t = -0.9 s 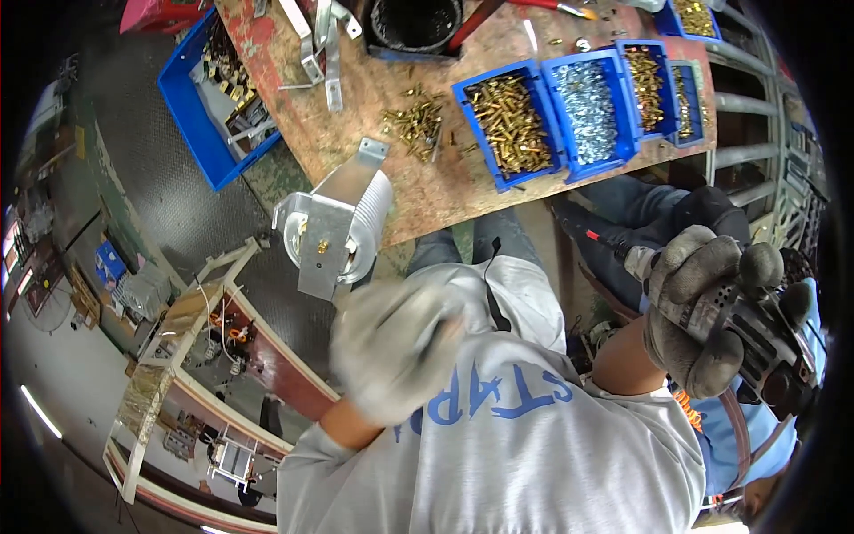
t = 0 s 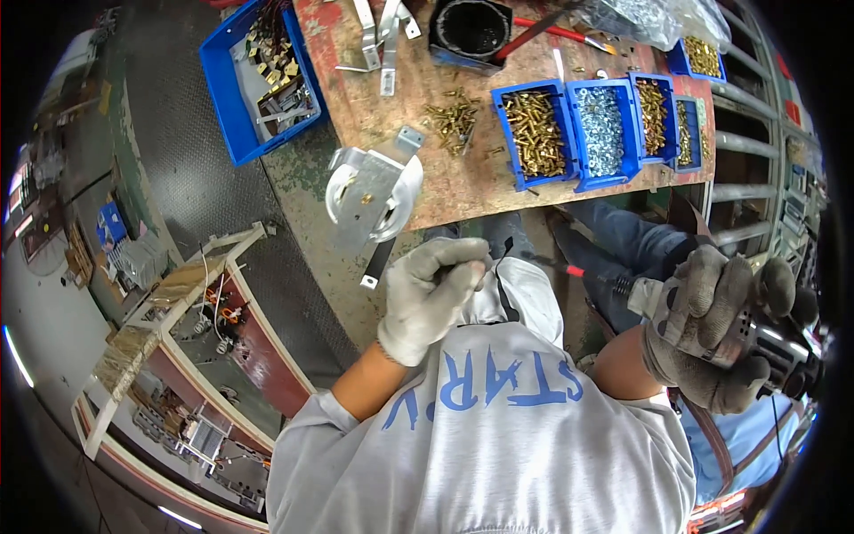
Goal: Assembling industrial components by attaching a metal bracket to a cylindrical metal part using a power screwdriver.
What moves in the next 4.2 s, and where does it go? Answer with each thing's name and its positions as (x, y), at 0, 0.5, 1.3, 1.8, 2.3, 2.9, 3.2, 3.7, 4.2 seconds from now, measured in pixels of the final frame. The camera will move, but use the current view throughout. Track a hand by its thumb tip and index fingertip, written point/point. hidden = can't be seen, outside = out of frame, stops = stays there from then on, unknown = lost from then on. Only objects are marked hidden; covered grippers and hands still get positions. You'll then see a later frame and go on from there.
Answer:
power screwdriver: (707, 324) (557, 398) (311, 370) (311, 306) (284, 317) (279, 323) (288, 319) (265, 335) (251, 345)
brass screw: hidden (473, 289) (425, 202) (417, 199) (415, 197) (414, 202) (419, 195) stops
left hand: (479, 271)/(477, 243) (407, 313)/(397, 294) (387, 256)/(329, 209) (396, 236)/(352, 202) (390, 237)/(345, 204) (390, 236)/(346, 204) stops
right hand: (752, 378)/(787, 290) (593, 508)/(670, 430) (324, 522)/(216, 399) (282, 471)/(171, 271) (254, 464)/(164, 271) (262, 461)/(169, 286) (272, 457)/(173, 282) (257, 414)/(169, 278) (265, 434)/(180, 320)

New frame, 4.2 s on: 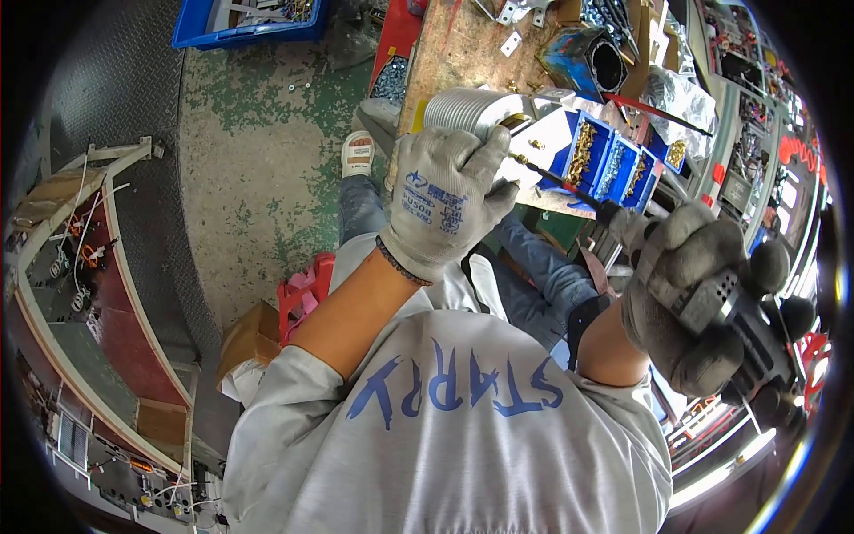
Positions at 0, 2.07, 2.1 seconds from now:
power screwdriver: (694, 283) (628, 120) (626, 119)
ribbed metal cylinder with bracket: (499, 132) (442, 132) (437, 131)
brass screw: (518, 158) (423, 147) (423, 147)
left hand: (505, 190)/(507, 138) (431, 223)/(396, 176) (428, 222)/(395, 185)
right hand: (709, 381)/(765, 239) (638, 118)/(642, 117) (636, 121)/(635, 115)

